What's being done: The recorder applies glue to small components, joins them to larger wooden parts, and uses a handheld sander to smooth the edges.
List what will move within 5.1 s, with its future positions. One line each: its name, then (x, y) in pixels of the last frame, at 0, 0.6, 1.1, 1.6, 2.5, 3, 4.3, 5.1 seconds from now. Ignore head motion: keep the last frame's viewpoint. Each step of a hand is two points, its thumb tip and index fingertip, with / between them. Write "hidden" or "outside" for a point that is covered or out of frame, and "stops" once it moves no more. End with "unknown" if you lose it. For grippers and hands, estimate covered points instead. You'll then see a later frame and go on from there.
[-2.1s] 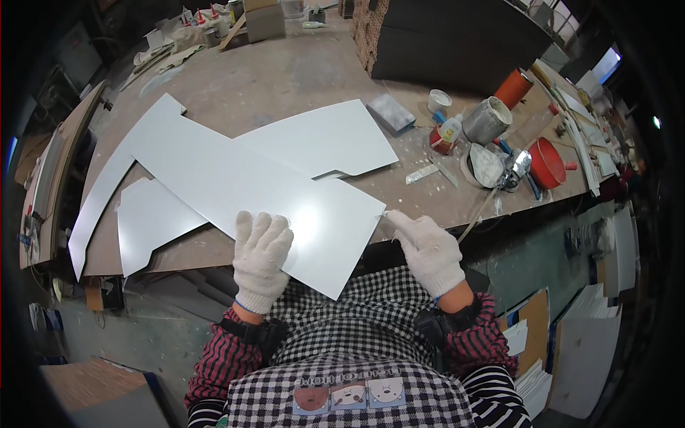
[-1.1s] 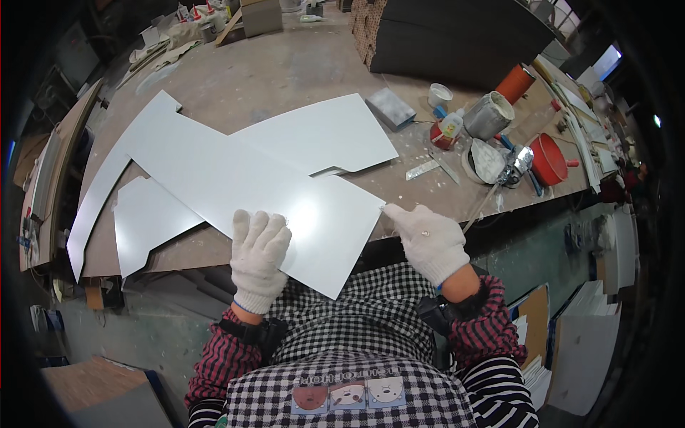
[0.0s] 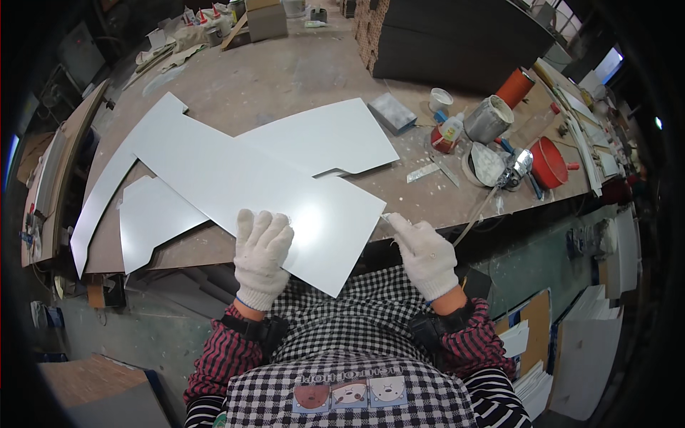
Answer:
white L-shaped panel: (231, 183) (230, 183) (229, 184) (228, 180) (221, 176) (218, 175) stops
putty-stained flat metal scraper: (386, 216) (383, 216) (394, 212) (384, 214) (391, 225) (398, 231) (397, 206) (393, 217)
right hand: (401, 238)/(394, 214) (399, 238)/(389, 218) (405, 230)/(399, 211) (399, 233)/(391, 213) (387, 235)/(384, 219) (391, 239)/(389, 222) (382, 209)/(377, 197) (376, 220)/(368, 208)

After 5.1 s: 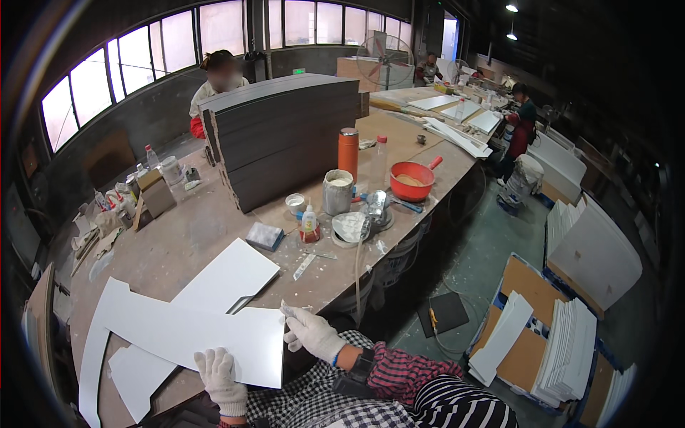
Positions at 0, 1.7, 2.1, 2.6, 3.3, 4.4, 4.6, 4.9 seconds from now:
white L-shaped panel: (167, 330) (177, 329) (177, 333) (180, 335) (180, 331) stops
putty-stained flat metal scraper: (287, 309) (300, 276) (286, 278) stops
left hand: (235, 368)/(228, 359) (233, 368)/(232, 358) (235, 369)/(232, 361) (235, 367)/(230, 359) (238, 363)/(236, 350) (241, 349)/(236, 333) stops
right hand: (285, 317)/(280, 312) (305, 268)/(308, 252) (301, 311)/(300, 294) (294, 304)/(291, 299) (288, 333)/(304, 345) (323, 261)/(323, 252) (328, 253)/(331, 249) (332, 250)/(333, 250)

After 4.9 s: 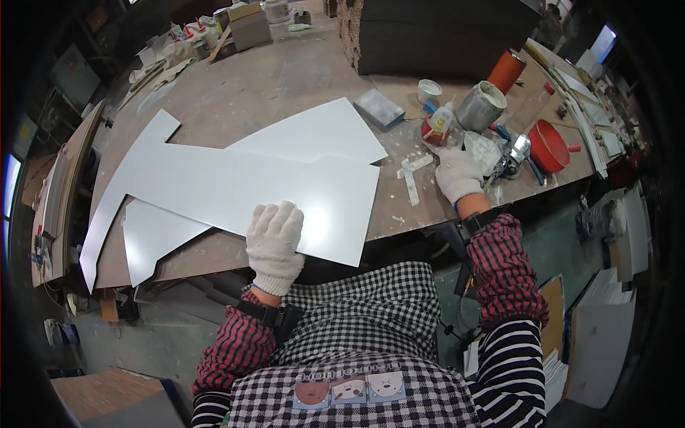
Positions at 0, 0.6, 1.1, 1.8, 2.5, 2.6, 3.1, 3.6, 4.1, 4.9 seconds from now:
pointed steel knife blade: (431, 152) (409, 175) (375, 180) (373, 208) (358, 261) (355, 268) (376, 174) (352, 266) (376, 172) (372, 224)
right hand: (445, 164)/(445, 163) (416, 180)/(412, 170) (388, 205)/(384, 186) (390, 230)/(382, 210) (378, 273)/(364, 257) (379, 271)/(364, 256) (391, 196)/(383, 178) (381, 275)/(364, 261) (392, 192)/(386, 175) (393, 229)/(387, 221)

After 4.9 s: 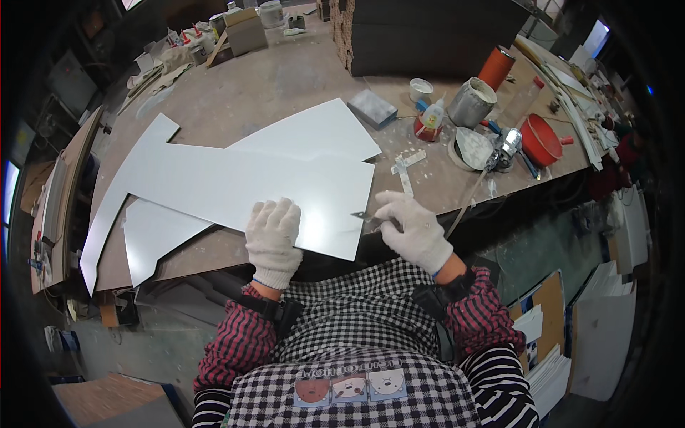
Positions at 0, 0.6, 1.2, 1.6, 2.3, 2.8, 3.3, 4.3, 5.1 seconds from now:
putty-stained flat metal scraper: (405, 179) (405, 179) (405, 179) (407, 169) (381, 193) (358, 209) (351, 211) (354, 207) (353, 213)
pointed steel knife blade: (367, 217) (373, 286) (430, 178) (443, 164) stops
right hand: (389, 223)/(382, 216) (370, 295)/(364, 292) (434, 189)/(433, 177) (408, 184)/(416, 173) (398, 208)/(396, 205) (377, 232)/(374, 209) (385, 240)/(378, 216) (382, 238)/(372, 215) (381, 243)/(370, 225)

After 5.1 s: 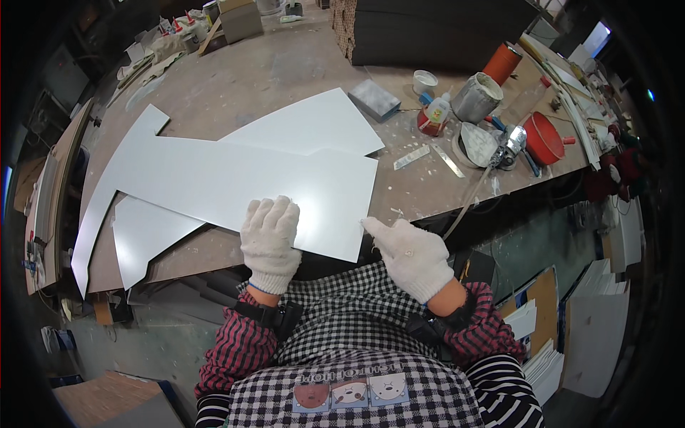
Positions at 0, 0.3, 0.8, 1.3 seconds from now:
right hand: (383, 243)/(370, 223) (383, 250)/(372, 229) (384, 242)/(373, 219) (388, 225)/(375, 209)

